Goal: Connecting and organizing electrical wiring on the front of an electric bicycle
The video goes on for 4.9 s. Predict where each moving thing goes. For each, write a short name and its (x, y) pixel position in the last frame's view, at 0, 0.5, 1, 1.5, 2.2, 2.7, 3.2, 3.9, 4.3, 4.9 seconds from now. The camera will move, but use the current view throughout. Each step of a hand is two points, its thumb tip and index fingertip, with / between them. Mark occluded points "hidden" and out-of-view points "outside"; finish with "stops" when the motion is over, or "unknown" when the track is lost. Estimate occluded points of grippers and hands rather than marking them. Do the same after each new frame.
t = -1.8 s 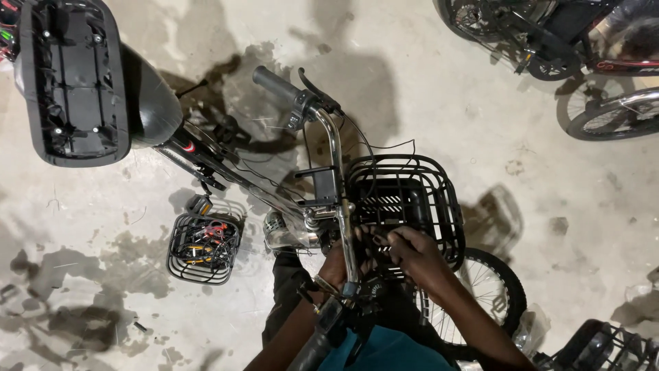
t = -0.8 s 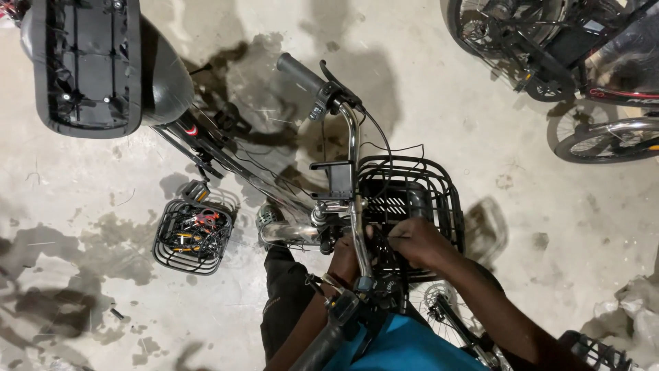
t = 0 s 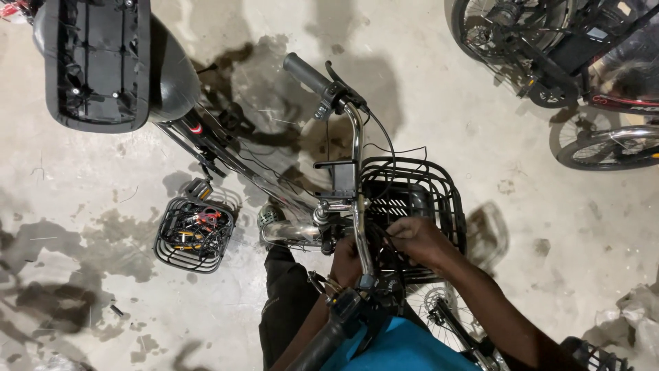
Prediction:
left hand: (371, 235)/(373, 246) (371, 233)/(372, 246) (367, 228)/(366, 242) (375, 235)/(374, 250) (370, 239)/(368, 249) (371, 235)/(369, 242) (364, 234)/(363, 239) (368, 241)/(370, 240) (377, 240)/(376, 247) (377, 235)/(374, 227)
right hand: (390, 238)/(388, 231) (394, 249)/(375, 226) (393, 255)/(374, 233) (389, 251)/(380, 236) (383, 265)/(373, 240) (377, 257)/(374, 241) (383, 241)/(381, 235) (386, 228)/(396, 228) (385, 232)/(388, 227) (375, 232)/(374, 234)

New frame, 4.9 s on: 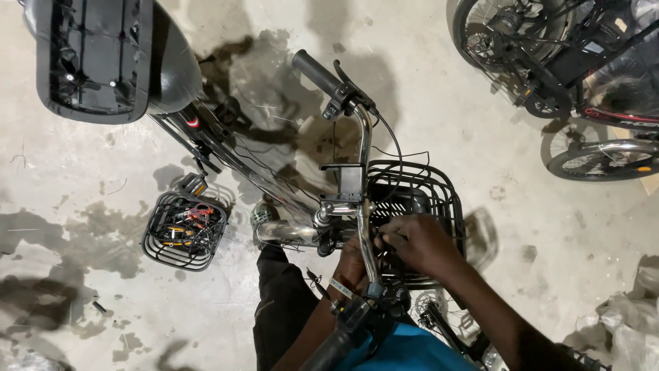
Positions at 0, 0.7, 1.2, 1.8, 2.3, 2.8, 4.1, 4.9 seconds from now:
left hand: (382, 239)/(379, 230) (381, 244)/(380, 240) (376, 247)/(380, 241) (375, 252)/(378, 243) (366, 247)/(371, 243) (369, 240)/(373, 242) (374, 258)/(377, 245) (379, 254)/(378, 237)
right hand: (384, 236)/(382, 238) (382, 239)/(389, 246) (378, 238)/(379, 242) (369, 246)/(376, 242) (378, 243)/(378, 239) (377, 240)/(375, 238) (384, 241)/(377, 236) (386, 236)/(375, 238)

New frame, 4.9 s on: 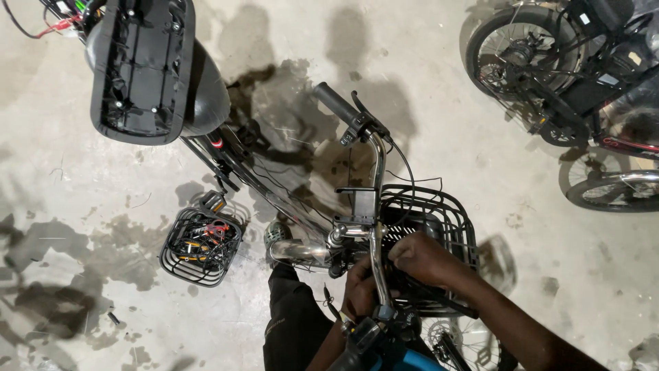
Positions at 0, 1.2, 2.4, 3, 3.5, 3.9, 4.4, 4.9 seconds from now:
left hand: (391, 279)/(390, 261) (386, 272)/(390, 268) (391, 266)/(392, 271) (387, 278)/(382, 268) (387, 280)/(398, 279) (387, 277)/(392, 264) (390, 282)/(393, 271) (393, 286)/(392, 274)
right hand: (398, 261)/(387, 263) (397, 268)/(389, 256) (394, 256)/(387, 257) (390, 255)/(386, 250) (392, 254)/(386, 253) (401, 267)/(395, 255) (395, 266)/(392, 267) (410, 284)/(399, 270)

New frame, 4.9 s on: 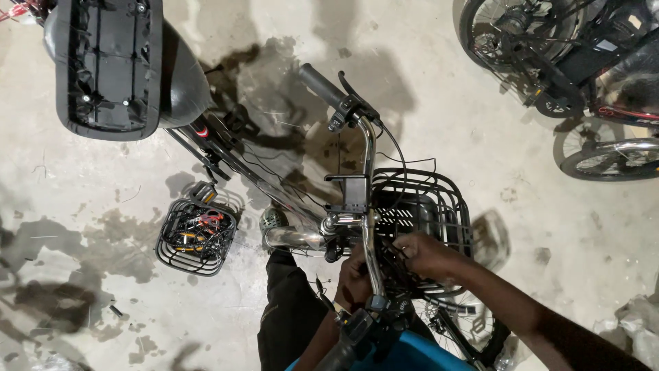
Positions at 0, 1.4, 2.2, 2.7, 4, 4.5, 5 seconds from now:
black cable bundle with wrap: (390, 261) (386, 268) (383, 266) (381, 264) (382, 250) (379, 257) (380, 256)
left hand: (386, 271)/(384, 259) (375, 268)/(377, 266) (371, 265)/(362, 255) (362, 250)/(353, 236) (368, 243)/(366, 236) (361, 246)/(356, 239) (363, 243)/(363, 237)
right hand: (402, 268)/(391, 254) (394, 268)/(386, 264) (386, 263)/(385, 255) (388, 251)/(387, 246) (388, 233)/(388, 235) (375, 239)/(371, 243) (374, 237)/(369, 237)

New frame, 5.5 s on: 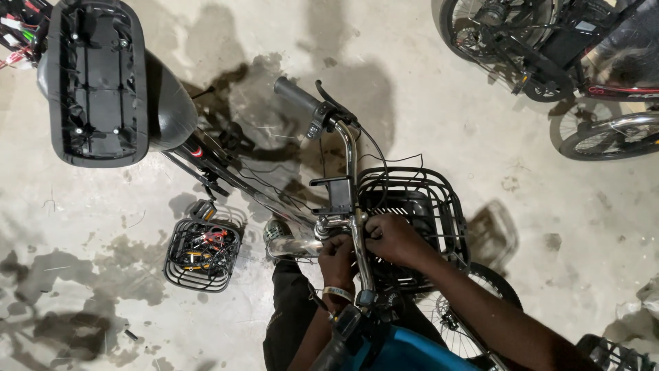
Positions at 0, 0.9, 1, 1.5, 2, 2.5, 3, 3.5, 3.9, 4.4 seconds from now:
left hand: (357, 241)/(350, 240) (368, 243)/(367, 251) (364, 244)/(362, 254) (360, 255)/(359, 263) (364, 254)/(366, 254) (363, 251)/(372, 253) (361, 260)/(362, 264) (363, 253)/(370, 255) (367, 257)/(365, 255) (375, 252)/(372, 252)
right hand: (363, 242)/(362, 237) (372, 238)/(370, 237) (372, 239)/(375, 240) (369, 239)/(374, 241) (371, 240)/(372, 236) (370, 241)/(380, 247) (367, 241)/(368, 245) (367, 241)/(364, 244) (365, 240)/(363, 243) (362, 239)/(360, 240)

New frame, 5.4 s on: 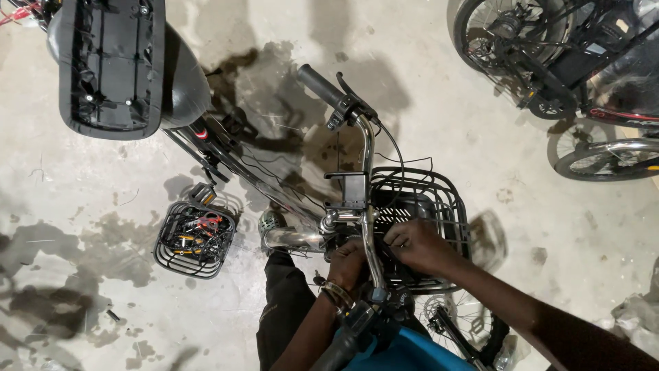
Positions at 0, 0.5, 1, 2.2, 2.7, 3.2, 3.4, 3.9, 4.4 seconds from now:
left hand: (376, 252)/(377, 250) (377, 257)/(383, 258) (370, 248)/(372, 260) (374, 260)/(382, 257) (384, 266)/(391, 272) (380, 257)/(380, 255) stops
right hand: (389, 249)/(382, 247) (383, 242)/(383, 244) (380, 241)/(382, 242) (382, 243)/(384, 235) stops

